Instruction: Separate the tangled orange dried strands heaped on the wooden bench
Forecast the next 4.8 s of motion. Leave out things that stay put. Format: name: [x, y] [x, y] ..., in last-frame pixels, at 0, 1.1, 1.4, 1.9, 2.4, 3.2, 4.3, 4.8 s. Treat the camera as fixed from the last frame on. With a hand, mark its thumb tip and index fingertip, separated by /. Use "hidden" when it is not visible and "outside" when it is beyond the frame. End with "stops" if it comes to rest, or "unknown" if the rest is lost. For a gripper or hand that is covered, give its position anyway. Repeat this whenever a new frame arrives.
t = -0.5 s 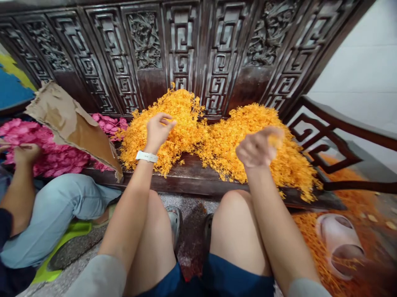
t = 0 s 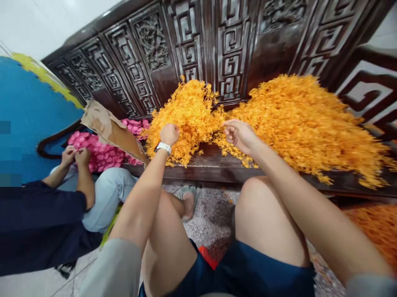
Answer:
orange branched strand: [189, 128] [213, 116] [231, 122] [236, 125] [230, 123] [239, 126] [242, 132] [237, 134]
left hand: [176, 134]/[177, 135] [203, 123]/[206, 127] [223, 123]/[232, 118] [234, 124]/[226, 133] [224, 113]/[225, 117] [235, 126]/[235, 126] [241, 135]/[236, 140] [235, 132]/[234, 137]
right hand: [222, 127]/[222, 127] [213, 119]/[223, 125] [239, 115]/[236, 124] [241, 123]/[246, 127] [230, 131]/[238, 134] [246, 121]/[253, 130] [253, 109]/[245, 124] [242, 119]/[246, 124]

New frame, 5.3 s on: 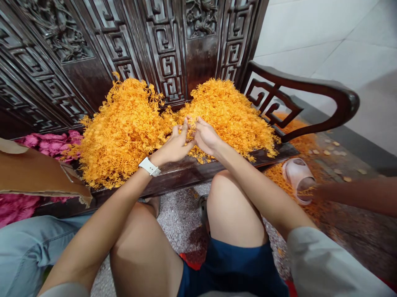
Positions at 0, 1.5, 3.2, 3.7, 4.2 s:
orange branched strand: [189, 130] [174, 136] hidden hidden hidden
long orange branched strand: hidden hidden hidden [204, 104] [206, 134]
left hand: [197, 142]/[192, 124] [172, 124]/[170, 137] unknown
right hand: [187, 121]/[191, 120] [198, 133]/[207, 137] [189, 146]/[208, 145] [186, 136]/[208, 143] [214, 105]/[223, 124]

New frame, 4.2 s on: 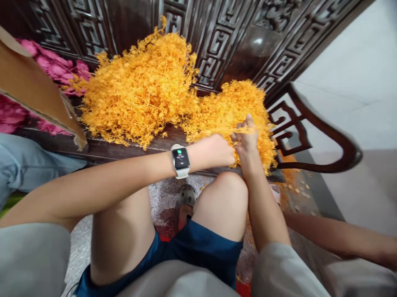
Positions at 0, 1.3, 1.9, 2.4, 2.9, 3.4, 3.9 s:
long orange branched strand: [233, 130] [204, 76] [228, 112] [215, 94] [212, 99] [213, 92] [198, 87]
left hand: [219, 149]/[217, 155] [208, 67]/[201, 75] [231, 101]/[220, 104] [220, 86]/[208, 95] [213, 71]/[202, 92] [213, 68]/[208, 80] [188, 56]/[183, 73]
right hand: [254, 106]/[249, 128] [221, 114]/[220, 117] [242, 105]/[237, 116] [234, 120]/[229, 127] [220, 135]/[225, 146] [218, 128]/[223, 146] [226, 205]/[211, 205]

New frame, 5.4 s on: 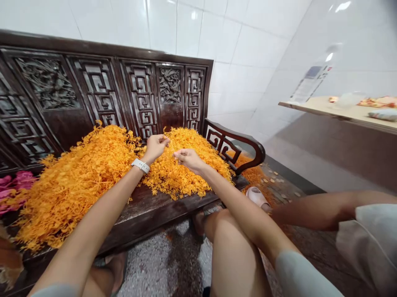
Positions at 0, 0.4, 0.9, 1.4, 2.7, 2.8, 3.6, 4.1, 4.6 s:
long orange branched strand: [170, 142] [146, 133] [159, 133] [171, 148] [155, 129] [158, 130] [157, 138] [154, 127] [172, 128]
left hand: [172, 140]/[171, 143] [145, 127]/[143, 130] [164, 134]/[158, 140] [178, 148]/[170, 153] [154, 130]/[153, 133] [157, 130]/[156, 133] [154, 138]/[153, 142] [154, 124]/[154, 130] [173, 129]/[172, 136]
right hand: [170, 153]/[175, 157] [179, 168]/[171, 176] [166, 158]/[168, 153] [170, 153]/[172, 151] [174, 150]/[177, 145] [174, 149]/[177, 144] [170, 178]/[175, 178] [180, 147]/[180, 145] [182, 145]/[183, 147]

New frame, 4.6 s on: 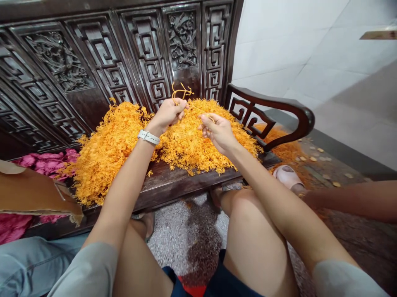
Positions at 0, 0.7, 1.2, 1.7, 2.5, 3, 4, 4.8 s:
long orange branched strand: [185, 99] [148, 99] [175, 102] [148, 107] [183, 97] [142, 108] [180, 95] [148, 97]
left hand: [187, 100]/[185, 109] [148, 86]/[146, 99] [179, 100]/[177, 110] [150, 93]/[149, 104] [185, 101]/[184, 108] [139, 106]/[134, 109] [170, 95]/[176, 100] [136, 87]/[145, 97]
right hand: [197, 118]/[199, 121] [189, 152]/[185, 163] [183, 130]/[184, 123] [198, 225]/[196, 218] [178, 120]/[181, 128] [197, 231]/[199, 218] [179, 130]/[186, 135] [194, 106]/[185, 116]

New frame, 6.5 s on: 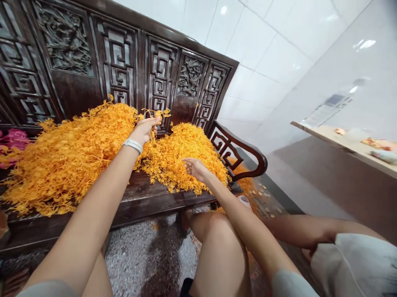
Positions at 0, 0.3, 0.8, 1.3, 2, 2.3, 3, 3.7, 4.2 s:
long orange branched strand: [155, 116] [159, 121] [171, 120] [167, 119] [178, 126] [176, 126] [171, 126] [150, 115] [177, 130]
left hand: [161, 120]/[160, 121] [171, 127]/[166, 127] [176, 134]/[173, 133] [175, 131]/[172, 131] [180, 138]/[177, 138] unknown
right hand: [185, 160]/[182, 161] [193, 139]/[190, 141] [198, 116]/[196, 113] unknown

